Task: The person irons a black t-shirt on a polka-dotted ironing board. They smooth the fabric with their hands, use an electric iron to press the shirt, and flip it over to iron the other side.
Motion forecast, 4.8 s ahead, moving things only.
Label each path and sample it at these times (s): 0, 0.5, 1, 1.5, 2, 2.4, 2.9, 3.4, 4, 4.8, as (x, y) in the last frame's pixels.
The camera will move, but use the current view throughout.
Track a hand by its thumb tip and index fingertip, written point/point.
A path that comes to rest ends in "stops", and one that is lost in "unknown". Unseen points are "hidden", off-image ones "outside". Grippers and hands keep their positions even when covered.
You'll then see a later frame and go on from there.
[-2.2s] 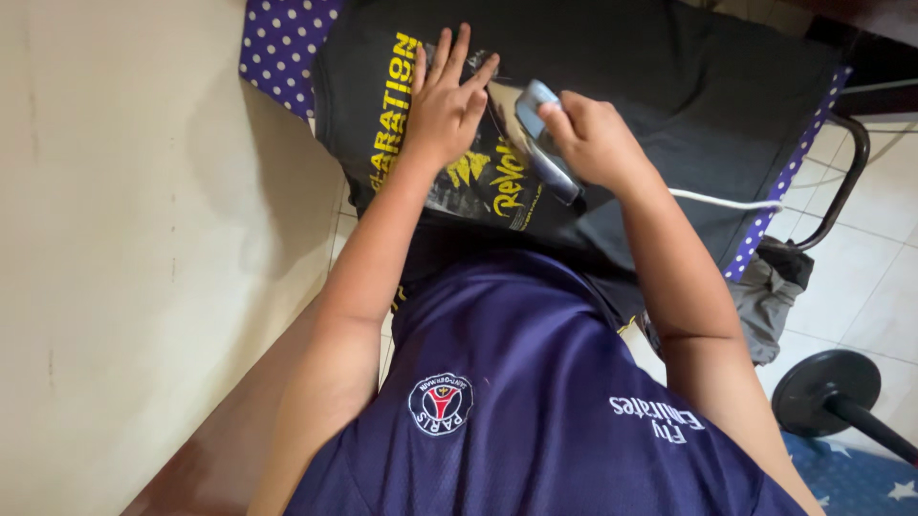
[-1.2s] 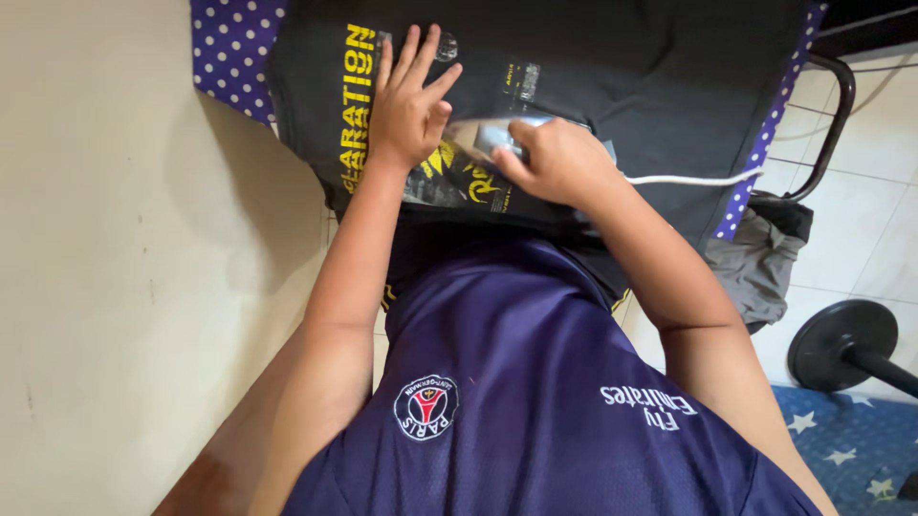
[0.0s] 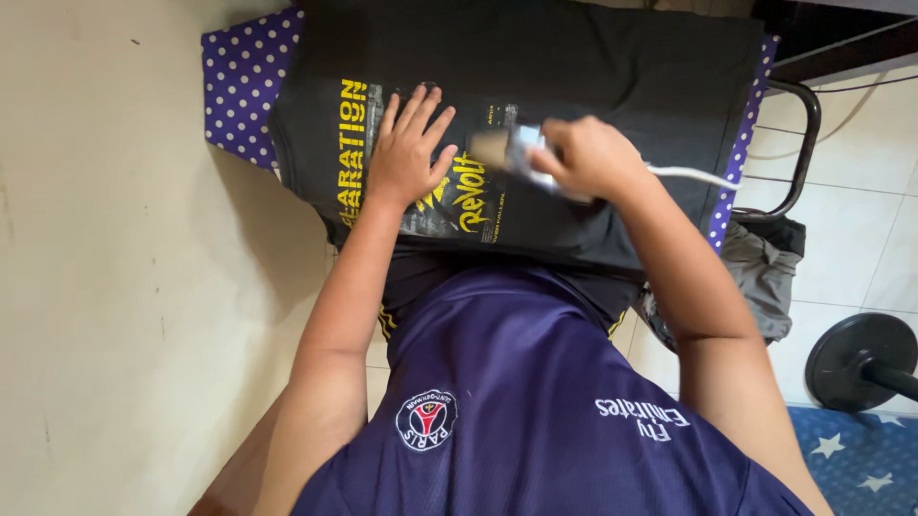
light blue electric iron: (536, 155) (508, 147) (501, 116) (534, 86) (519, 61) (513, 56) (622, 82) (586, 58) (574, 44) (686, 76)
left hand: (454, 147)/(450, 107) (451, 156)/(424, 80) (461, 144)/(421, 75) (471, 57)/(437, 9) (477, 49)/outside (482, 58)/outside (490, 60)/outside (521, 50)/outside (516, 23)/outside (540, 61)/outside
right hand: (528, 165)/(550, 157) (499, 134)/(513, 121) (492, 97)/(511, 92) (534, 49)/(556, 62) (512, 19)/(539, 32) (504, 9)/(528, 26) (619, 55)/(638, 73) (584, 10)/(605, 33) (573, 6)/(594, 28) (701, 18)/(712, 46)

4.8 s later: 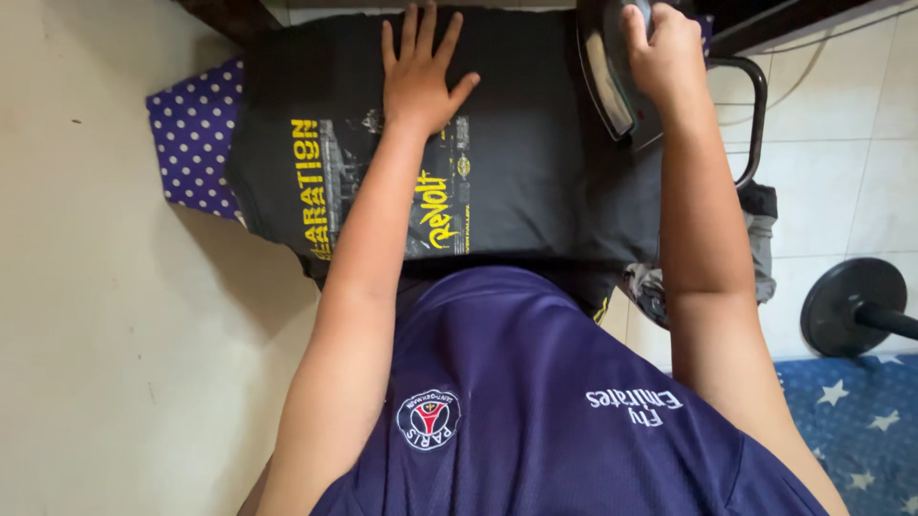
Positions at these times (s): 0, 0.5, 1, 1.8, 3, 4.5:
light blue electric iron: (621, 69) (488, 194) (526, 213) (505, 222) (564, 221) (573, 98)
left hand: (475, 77)/(456, 15) (446, 180)/(423, 118) (468, 183)/(465, 135) (459, 180)/(463, 136) (465, 175)/(460, 133) (482, 91)/(467, 41)
right hand: (624, 11)/(642, 35) (478, 182)/(500, 178) (519, 204)/(536, 200) (480, 258)/(496, 242) (544, 250)/(555, 231) (583, 53)/(594, 70)

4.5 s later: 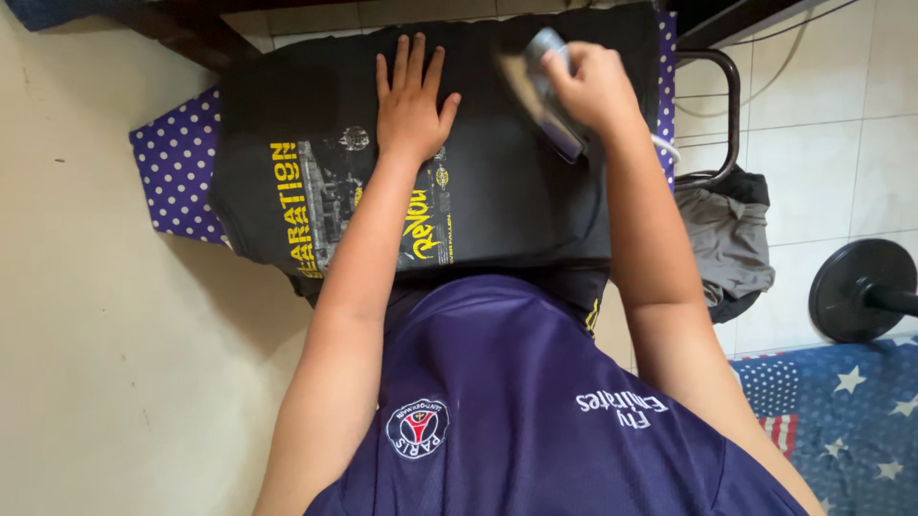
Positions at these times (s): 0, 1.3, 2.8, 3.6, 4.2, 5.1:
light blue electric iron: (546, 95) (495, 81) (521, 110) (508, 197) (538, 202) (522, 220)
left hand: (456, 95)/(438, 46) (390, 64)/(364, 24) (408, 74)/(397, 28) (472, 187)/(453, 124) (482, 173)/(481, 139) (460, 173)/(488, 144)
right hand: (552, 49)/(566, 65) (487, 49)/(516, 59) (521, 73)/(541, 82) (497, 184)/(520, 182) (538, 220)/(556, 211) (505, 244)/(526, 231)

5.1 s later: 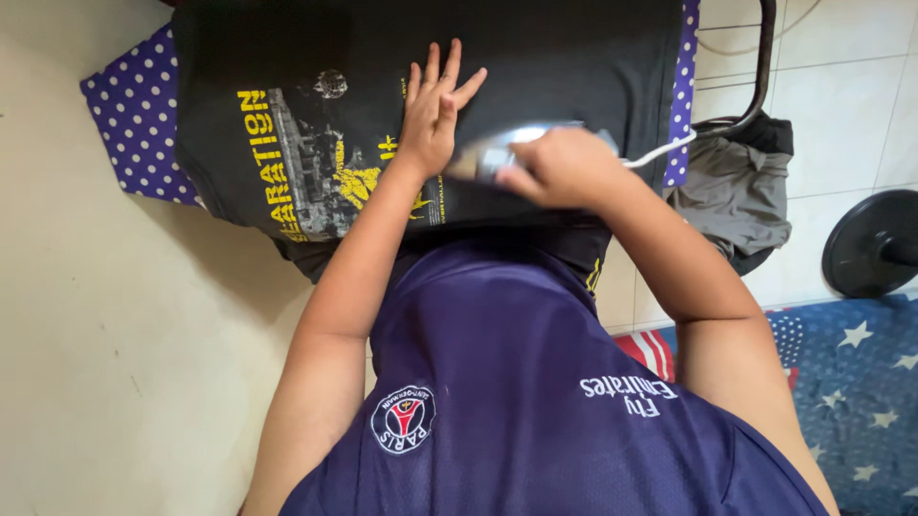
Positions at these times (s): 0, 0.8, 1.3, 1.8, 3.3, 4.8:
light blue electric iron: (522, 159) (591, 150) (619, 110) (614, 78) outside (629, 7)
left hand: (453, 102)/(485, 71) (487, 123)/(490, 70) (486, 121)/(488, 65) (486, 49)/outside (481, 17)/outside (487, 9)/outside
right hand: (503, 186)/(526, 172) (581, 175)/(602, 164) (622, 116)/(638, 113) (623, 69)/(640, 73) outside outside

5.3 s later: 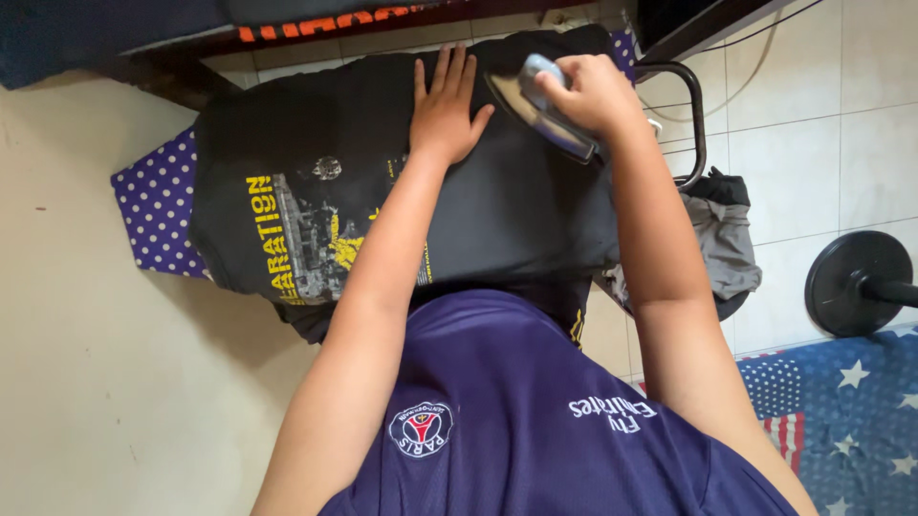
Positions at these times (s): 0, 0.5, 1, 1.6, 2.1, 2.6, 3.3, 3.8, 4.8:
light blue electric iron: (545, 106) (542, 92) (573, 88) (607, 103) (489, 216) (514, 224) (550, 218) (574, 219) (595, 143)
left hand: (492, 107)/(469, 54) (494, 109)/(464, 49) (493, 116)/(477, 57) (485, 118)/(469, 68) (457, 224)/(434, 166) (444, 226)/(445, 170) (467, 218)/(445, 172) (467, 218)/(446, 170) (492, 129)/(475, 79)
right hand: (547, 71)/(561, 78) (533, 49)/(557, 64) (573, 30)/(588, 51) (604, 69)/(620, 84) (490, 206)/(509, 204) (503, 249)/(525, 235) (535, 236)/(557, 230) (573, 232)/(586, 217) (601, 95)/(607, 112)

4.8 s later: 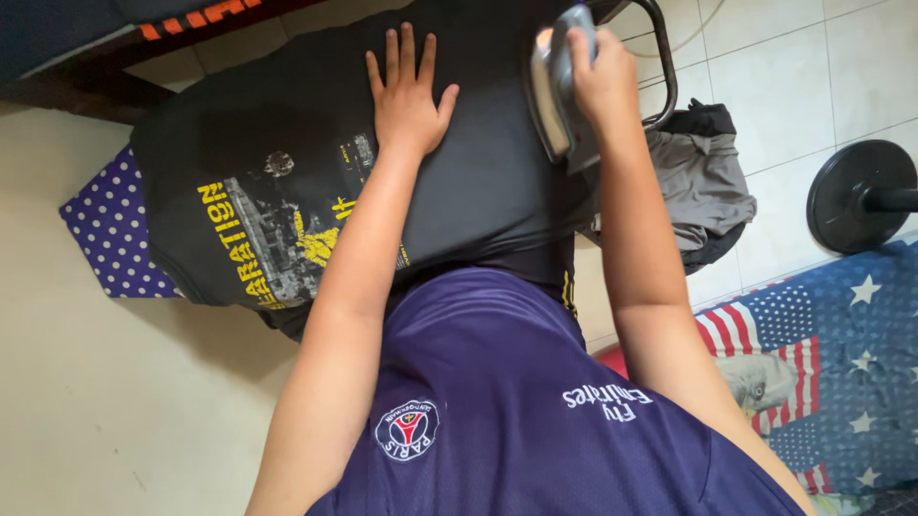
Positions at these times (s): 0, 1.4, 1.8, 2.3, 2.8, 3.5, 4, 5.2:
light blue electric iron: (567, 89) (504, 57) (547, 50) (543, 43) (572, 51) (644, 49) (626, 66) (656, 59)
left hand: (455, 87)/(428, 33) (455, 80)/(418, 23) (459, 88)/(434, 29) (516, 110)/(485, 45) (515, 113)/(486, 49) (508, 114)/(478, 55) (509, 115)/(479, 55) (413, 111)/(359, 64)
right hand: (567, 33)/(577, 52) (489, 24)/(516, 29) outside/(553, 1) outside/(566, 13) outside (708, 35)/(712, 34) (650, 60)/(650, 59) (519, 83)/(536, 42)

